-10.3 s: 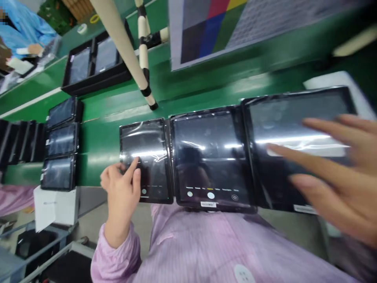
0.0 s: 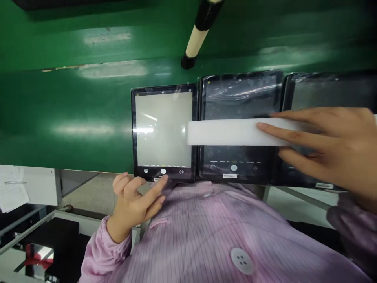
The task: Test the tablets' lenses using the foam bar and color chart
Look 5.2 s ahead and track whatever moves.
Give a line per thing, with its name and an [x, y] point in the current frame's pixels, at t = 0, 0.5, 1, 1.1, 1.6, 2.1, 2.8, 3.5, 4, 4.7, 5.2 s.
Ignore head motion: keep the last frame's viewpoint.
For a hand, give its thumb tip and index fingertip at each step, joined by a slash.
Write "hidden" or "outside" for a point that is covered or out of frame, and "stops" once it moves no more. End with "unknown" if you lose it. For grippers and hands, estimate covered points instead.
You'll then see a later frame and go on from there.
white foam bar: [277, 132] outside outside outside outside outside outside hidden hidden hidden hidden
black tablet: [164, 134] [164, 134] [164, 134] [164, 134] [164, 134] [164, 134] [164, 134] [164, 134] [164, 134] [164, 143] hidden
left hand: [160, 190]/[165, 175] [155, 202]/[163, 183] [233, 187]/[244, 175] [236, 190]/[244, 174] [304, 202]/[303, 186] [334, 202]/[342, 188] [297, 200]/[302, 187] [243, 195]/[254, 177] [183, 191]/[183, 176] [128, 168]/[128, 149] unknown

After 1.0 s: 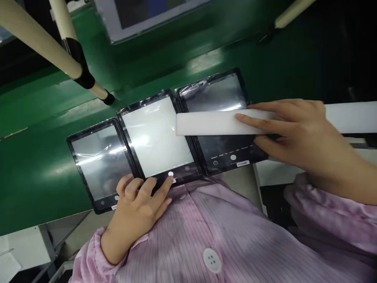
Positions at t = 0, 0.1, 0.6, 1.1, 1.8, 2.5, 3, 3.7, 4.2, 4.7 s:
white foam bar: [280, 121] [284, 119] [330, 119] outside outside outside stops
black tablet: [101, 165] [101, 165] [101, 165] [101, 165] [101, 165] [101, 165] [101, 165] [103, 175] [88, 230] hidden
left hand: [165, 193]/[170, 179] [169, 194]/[170, 179] [201, 191]/[202, 177] [229, 180]/[235, 166] [206, 188]/[210, 175] [178, 195]/[180, 177] [133, 210]/[132, 195] [67, 212]/[77, 190] outside/[39, 260] [228, 216]/[103, 241]
right hand: [254, 126]/[238, 118] [254, 126]/[237, 119] [274, 132]/[263, 121] [321, 146]/[319, 126] [323, 144]/[318, 125] [263, 139]/[269, 111] unknown

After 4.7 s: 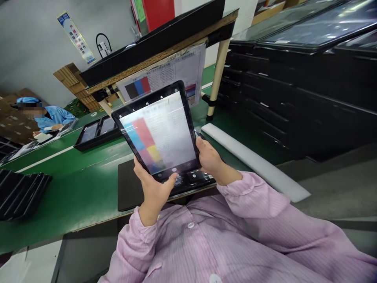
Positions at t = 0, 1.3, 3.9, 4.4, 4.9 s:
black tablet: [158, 135] [154, 155] [129, 181] stops
black tablet: [184, 182] hidden [160, 133] [165, 129] [167, 128]
left hand: [174, 172]/[134, 156] [129, 174]/[126, 163] [167, 174]/[134, 159] [175, 171]/[134, 156] [178, 171]/[136, 157]
right hand: [196, 135]/[183, 146] [170, 139]/[164, 107] [199, 122]/[189, 105] [201, 116]/[178, 121] [201, 116]/[179, 120]

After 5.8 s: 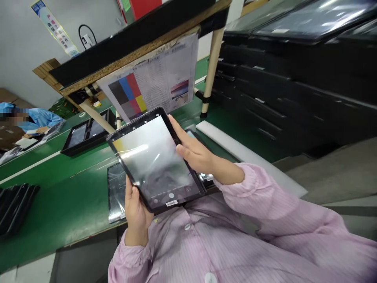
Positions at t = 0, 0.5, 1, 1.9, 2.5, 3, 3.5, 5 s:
black tablet: [156, 161] [157, 175] [145, 167] stops
black tablet: [209, 169] [193, 161] [206, 160] [160, 137] [159, 136] [161, 150] [180, 154] [188, 157]
left hand: [134, 184]/[126, 171] [138, 179]/[135, 173] [184, 195]/[197, 197] [174, 178]/[131, 166] [178, 177]/[132, 167] [134, 172]/[133, 159] [156, 169]/[150, 157] [119, 191]/[119, 186]

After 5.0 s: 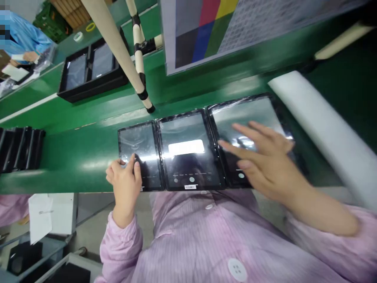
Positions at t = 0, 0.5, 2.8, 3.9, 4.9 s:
white foam bar: [330, 135] [330, 135] [330, 135] [330, 135] [287, 143]
black tray with two tablets: [93, 67] [93, 67] [76, 116] [203, 147] [203, 147]
left hand: [134, 164]/[133, 156] [146, 168]/[149, 158] [52, 135]/[62, 132] [167, 188]/[167, 172] [155, 202]/[159, 191]
right hand: [238, 159]/[218, 144] [222, 158]/[205, 142] [228, 156]/[217, 147] [270, 154]/[256, 141] [309, 159]/[296, 142]

